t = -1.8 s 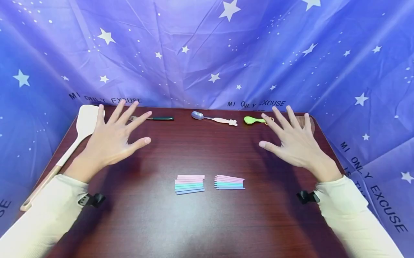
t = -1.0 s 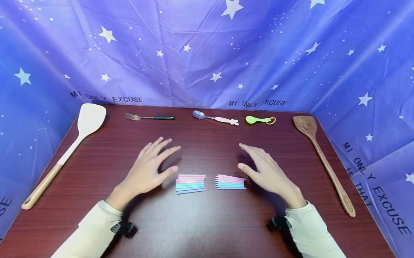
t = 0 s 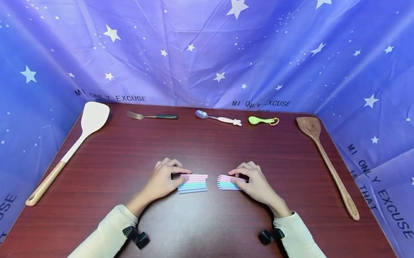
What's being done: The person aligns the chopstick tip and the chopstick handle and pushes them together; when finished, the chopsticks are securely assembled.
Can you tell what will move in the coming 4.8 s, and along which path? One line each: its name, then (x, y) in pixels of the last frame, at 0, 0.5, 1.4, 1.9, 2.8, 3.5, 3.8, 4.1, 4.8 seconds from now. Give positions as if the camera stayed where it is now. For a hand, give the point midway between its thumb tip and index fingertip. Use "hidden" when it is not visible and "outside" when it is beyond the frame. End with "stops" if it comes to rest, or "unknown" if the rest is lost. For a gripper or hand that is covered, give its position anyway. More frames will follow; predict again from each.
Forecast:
pink chopstick handle: (194, 176) (193, 176) (192, 175) (191, 163) (198, 157) (199, 157) (199, 158) (200, 158) (198, 155)
pink chopstick tip: (233, 177) (234, 178) (235, 178) (235, 167) (228, 157) stops
left hand: (192, 177) (192, 178) (190, 176) (190, 164) (197, 158) (197, 158) (198, 159) (198, 159) (195, 157)
right hand: (233, 179) (233, 181) (234, 180) (233, 169) (225, 159) (224, 161) (223, 161) (223, 161) (227, 158)

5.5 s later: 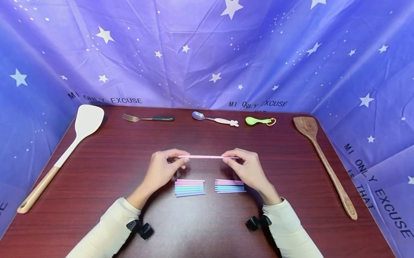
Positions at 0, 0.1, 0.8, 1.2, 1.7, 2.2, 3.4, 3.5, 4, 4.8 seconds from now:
pink chopstick handle: (194, 156) (194, 157) (193, 157) (195, 157) (176, 146) (156, 132) (152, 130) stops
pink chopstick tip: (224, 157) (224, 157) (221, 158) (223, 157) (205, 146) (179, 129) (175, 126) stops
left hand: (192, 158) (192, 159) (191, 160) (189, 159) (168, 146) (148, 133) (143, 131) (143, 131) (149, 133) (188, 178)
right hand: (226, 159) (225, 159) (223, 160) (227, 160) (236, 159) (235, 174) (231, 183) stops

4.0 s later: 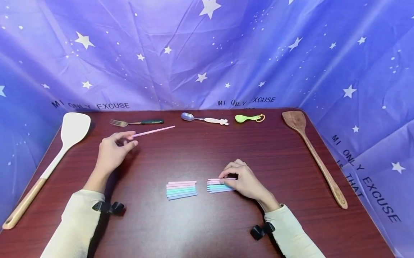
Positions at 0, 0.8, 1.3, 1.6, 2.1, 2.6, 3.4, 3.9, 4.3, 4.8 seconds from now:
pink chopstick handle: (182, 182) (182, 182) (182, 182) (182, 182) (182, 176) (184, 157) (187, 163) (188, 164) (187, 162) (186, 161)
pink chopstick tip: (221, 179) (221, 179) (222, 179) (223, 179) (224, 175) (221, 158) (216, 162) stops
left hand: (138, 138) (180, 180) (180, 184) (180, 185) (179, 177) (180, 160) (184, 165) (186, 165) (185, 163) (183, 163)
right hand: (223, 182) (222, 181) (222, 181) (223, 181) (224, 177) (222, 160) (216, 163) stops

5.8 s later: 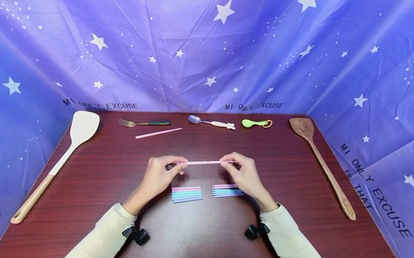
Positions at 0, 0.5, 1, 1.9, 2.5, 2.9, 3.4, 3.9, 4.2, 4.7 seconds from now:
pink chopstick handle: (192, 163) (192, 164) (192, 164) (171, 158) (153, 146) (151, 142) (150, 139) stops
pink chopstick tip: (221, 162) (220, 163) (220, 163) (200, 155) (178, 141) (174, 136) (172, 134) stops
left hand: (189, 164) (190, 165) (191, 166) (164, 160) (147, 147) (144, 143) (143, 141) (143, 141) (149, 144) (175, 172)
right hand: (224, 164) (222, 164) (221, 165) (229, 165) (228, 186) stops

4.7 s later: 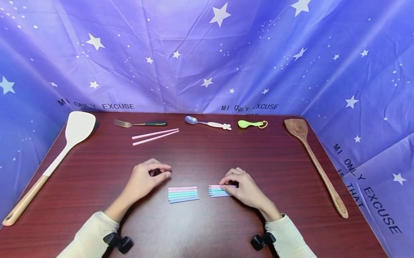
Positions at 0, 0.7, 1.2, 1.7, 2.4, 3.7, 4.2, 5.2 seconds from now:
pink chopstick handle: (182, 188) (182, 188) (182, 188) (182, 187) (181, 175) (187, 162) stops
pink chopstick tip: (223, 186) (223, 186) (222, 186) (223, 186) (225, 177) (216, 162) stops
left hand: (172, 172) (181, 191) (181, 191) (180, 189) (179, 177) (186, 162) stops
right hand: (223, 188) (223, 188) (222, 189) (223, 187) (226, 178) (217, 163) stops

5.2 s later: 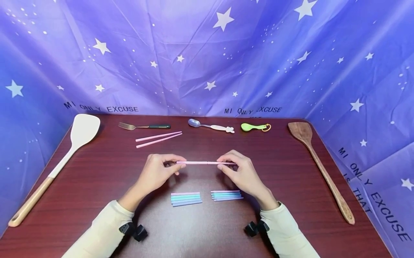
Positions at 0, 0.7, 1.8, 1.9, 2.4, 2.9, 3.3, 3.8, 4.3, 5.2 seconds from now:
pink chopstick handle: (191, 163) (190, 161) (192, 163) (192, 163) (192, 164) (181, 163) (161, 152) (155, 147) stops
pink chopstick tip: (220, 163) (220, 161) (221, 162) (220, 163) (221, 162) (211, 162) (186, 144) (177, 140) stops
left hand: (188, 164) (187, 163) (189, 165) (189, 165) (189, 167) (176, 166) (157, 155) (151, 150) (148, 151) (147, 149)
right hand: (220, 166) (224, 163) (224, 164) (224, 165) (224, 164) (225, 163) (232, 172) (230, 186) (228, 192) (228, 193)

